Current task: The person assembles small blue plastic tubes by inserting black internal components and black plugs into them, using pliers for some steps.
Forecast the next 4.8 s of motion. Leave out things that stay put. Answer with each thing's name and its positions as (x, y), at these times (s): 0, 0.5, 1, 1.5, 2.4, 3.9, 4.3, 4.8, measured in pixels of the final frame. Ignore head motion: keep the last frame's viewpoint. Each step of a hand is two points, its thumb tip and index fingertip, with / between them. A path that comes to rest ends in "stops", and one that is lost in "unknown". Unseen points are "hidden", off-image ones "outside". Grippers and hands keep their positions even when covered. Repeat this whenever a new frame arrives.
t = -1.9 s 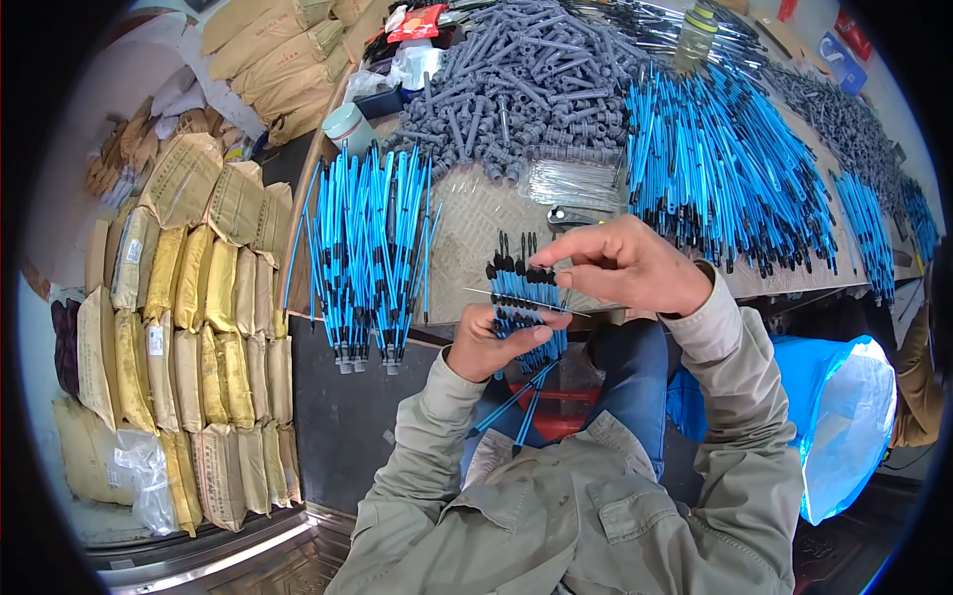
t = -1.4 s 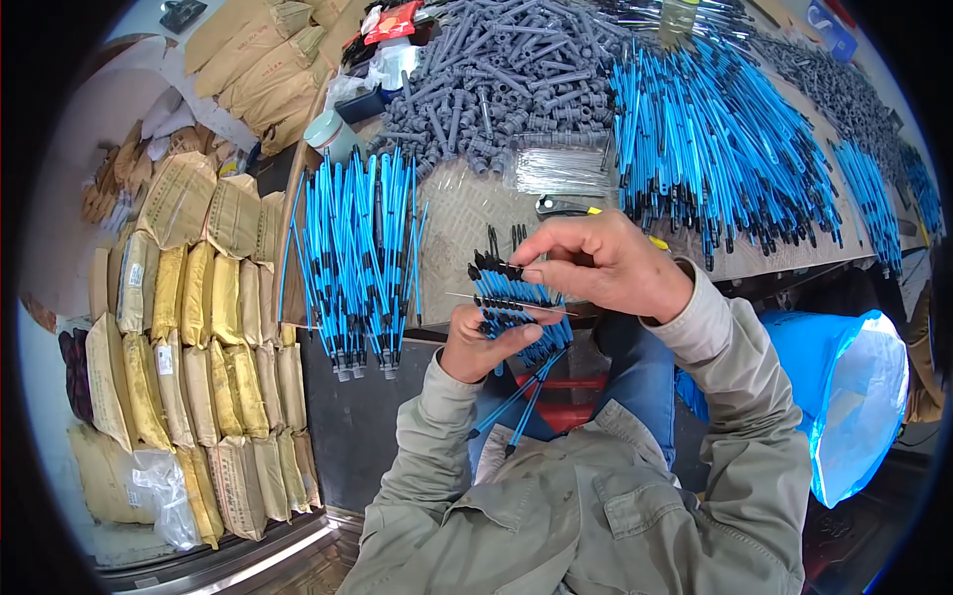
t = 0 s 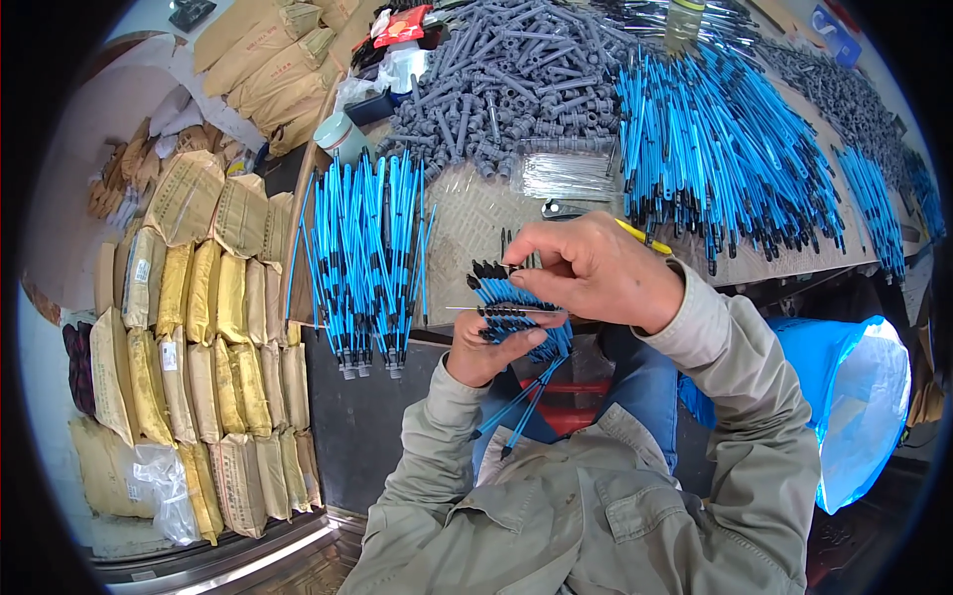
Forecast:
bundle of blue ribs with black fittings: (518, 312) (523, 313) (523, 317) (524, 319) (516, 326) (511, 336) (507, 335) (519, 311)
left hand: (540, 337)/(550, 316) (543, 337)/(550, 315) (544, 341)/(544, 323) (544, 339)/(550, 320) (544, 350)/(553, 333) (542, 354)/(550, 337) (536, 366)/(548, 350) (545, 348)/(556, 327)
right hand: (527, 284)/(524, 267) (526, 286)/(521, 269) (527, 286)/(526, 271) (519, 291)/(513, 265) (516, 302)/(520, 281) (512, 306)/(510, 285) (509, 316)/(504, 293) (573, 306)/(589, 289)

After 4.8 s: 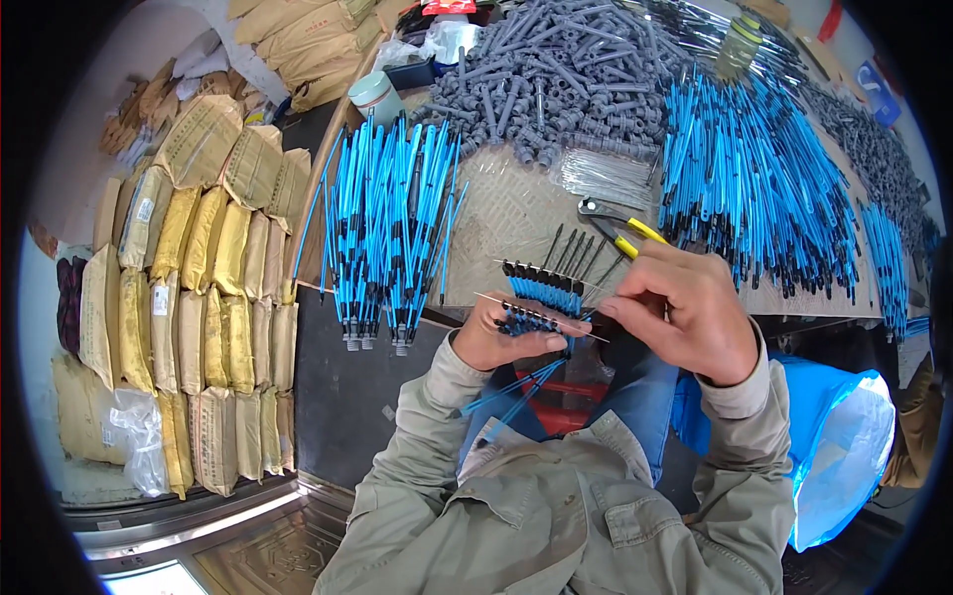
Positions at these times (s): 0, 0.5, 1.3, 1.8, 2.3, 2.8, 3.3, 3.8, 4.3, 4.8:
bundle of blue ribs with black fittings: (541, 306) (547, 307) (562, 322) (559, 332) (552, 336) (560, 340) stops
left hand: (561, 347)/(576, 328) (562, 356)/(577, 336) (576, 363)/(593, 342) (574, 379)/(591, 350) (561, 391)/(584, 345) (506, 423)/(529, 334) (529, 368)/(574, 290) (538, 353)/(588, 290) (532, 346)/(587, 290) unknown
right hand: (604, 311)/(622, 296) (602, 307)/(588, 261) (572, 315)/(543, 271) (566, 324)/(542, 272) (561, 316)/(540, 269) (558, 296)/(548, 254) (565, 268)/(557, 237) (619, 162)/(621, 162) (616, 168)/(617, 169) (602, 237)/(602, 227)

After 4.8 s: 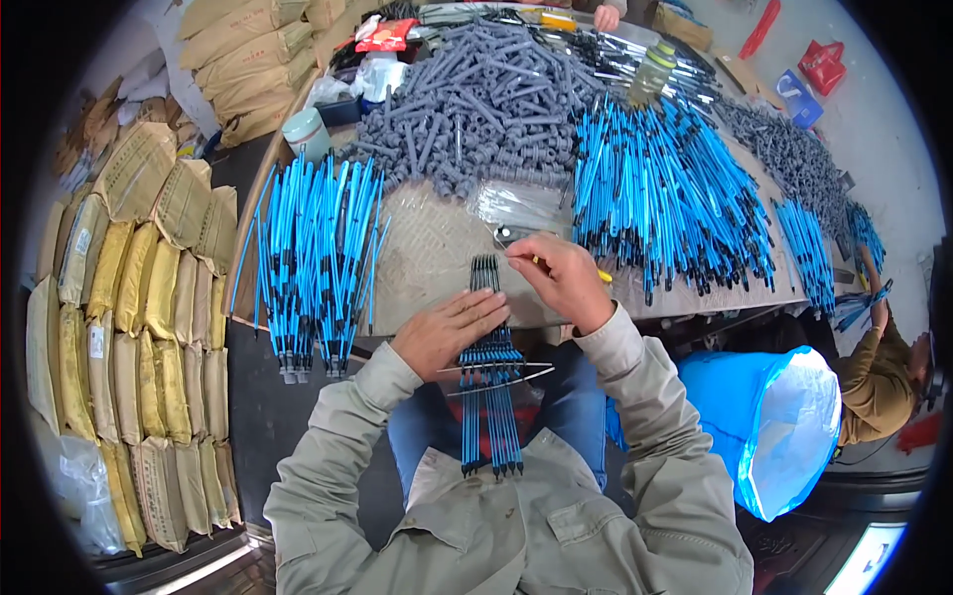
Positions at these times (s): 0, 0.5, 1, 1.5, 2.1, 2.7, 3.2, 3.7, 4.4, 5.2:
thin metal wire: (509, 257) (516, 277) (508, 264) (497, 269) (496, 267) (495, 267) (496, 267) (489, 267) (473, 265) (478, 266)
right hand: (517, 264)/(517, 255) (536, 289)/(527, 278) (537, 276)/(533, 270) (535, 277)/(526, 268) (529, 267)/(525, 266) (527, 269)/(524, 267) (531, 272)/(526, 270) (521, 272)/(520, 271) (506, 271)/(497, 263) (513, 272)/(502, 266)

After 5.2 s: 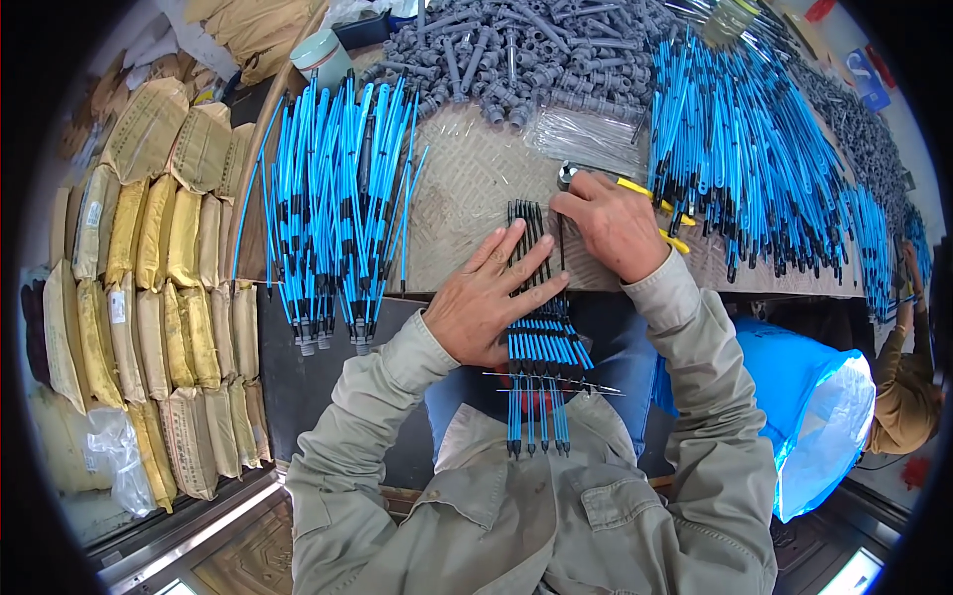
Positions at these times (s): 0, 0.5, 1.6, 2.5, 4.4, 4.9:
bundle of blue ribs with black fittings: (542, 333) (547, 332) (537, 344) (557, 312) (640, 390) (625, 391)
thin metal wire: (536, 205) (513, 204) (498, 229) hidden hidden hidden
gray plastic slotted hub: hidden hidden hidden hidden (578, 231) (591, 345)
left hand: (523, 337)/(565, 277) (521, 333)/(562, 273) (552, 348)/(565, 274) (561, 326)/(558, 260) (554, 187)/(563, 198) (574, 325)/(591, 320)
right hand: (578, 216)/(566, 207) (560, 215)/(552, 203) (547, 377)/(566, 361) (558, 322)/(583, 252) (621, 383)/(609, 378) (605, 395)/(596, 372)

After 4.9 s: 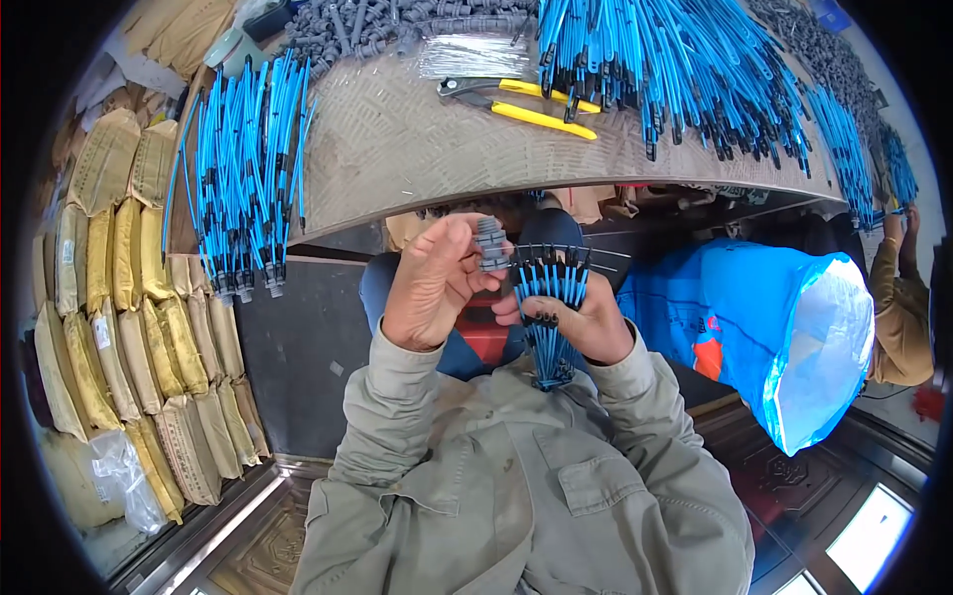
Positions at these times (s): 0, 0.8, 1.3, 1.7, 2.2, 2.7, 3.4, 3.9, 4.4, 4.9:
bundle of blue ribs with black fittings: (551, 297) (560, 285) (553, 288) (553, 292) (556, 294) (553, 296) (560, 295) (586, 300) (558, 295) (524, 290)
gray plastic slotted hub: (490, 244) (500, 225) (507, 228) (508, 229) (517, 229) (516, 229) (521, 231) (545, 221) (536, 208) (473, 228)
left hand: (460, 222)/(488, 220) (465, 204)/(505, 200) (473, 206)/(507, 202) (472, 213)/(510, 202) (525, 275)/(511, 205) (521, 268)/(509, 206) (524, 269)/(512, 209) (554, 246)/(524, 203) (547, 236)/(532, 197) (473, 249)/(470, 215)
right hand: (527, 304)/(513, 280) (540, 289)/(523, 259) (532, 292)/(515, 256) (532, 296)/(516, 268) (532, 297)/(522, 275) (538, 295)/(528, 281) (537, 293)/(533, 285) (579, 266)/(568, 266) (572, 259)/(559, 249) (507, 289)/(498, 276)

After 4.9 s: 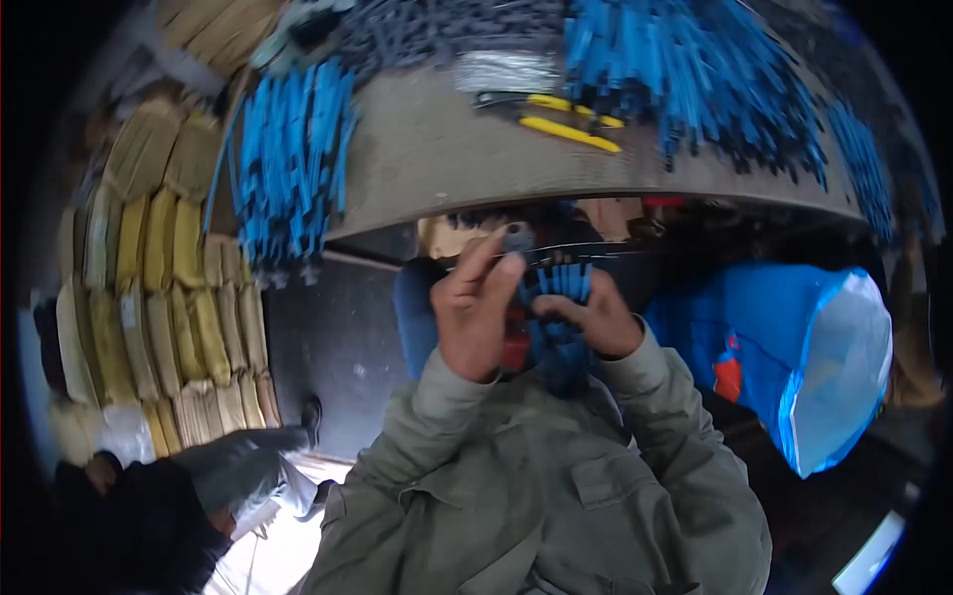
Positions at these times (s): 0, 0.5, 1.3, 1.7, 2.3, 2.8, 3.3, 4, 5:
bundle of blue ribs with black fittings: (560, 305) (585, 343) (571, 346) (546, 348) (533, 345) (565, 359) (568, 358) (569, 361) (588, 379)
gray plastic slotted hub: (517, 242) (538, 278) (535, 298) (528, 299) (509, 306) (526, 322) (527, 328) (529, 344) (553, 363)
left hand: (516, 262)/(514, 231) (539, 303)/(534, 261) (519, 312)/(548, 278) (517, 313)/(531, 278) (487, 314)/(513, 290) (515, 336)/(536, 307) (512, 340)/(538, 310) (510, 349)/(536, 332) (522, 375)/(552, 352)
right hand: (544, 302)/(536, 289) (559, 330)/(570, 296) (562, 321)/(566, 293) (547, 316)/(553, 287) (533, 316)/(533, 311) (552, 350)/(544, 323) (550, 348)/(553, 330) (546, 382)/(550, 346) (571, 395)/(557, 363)

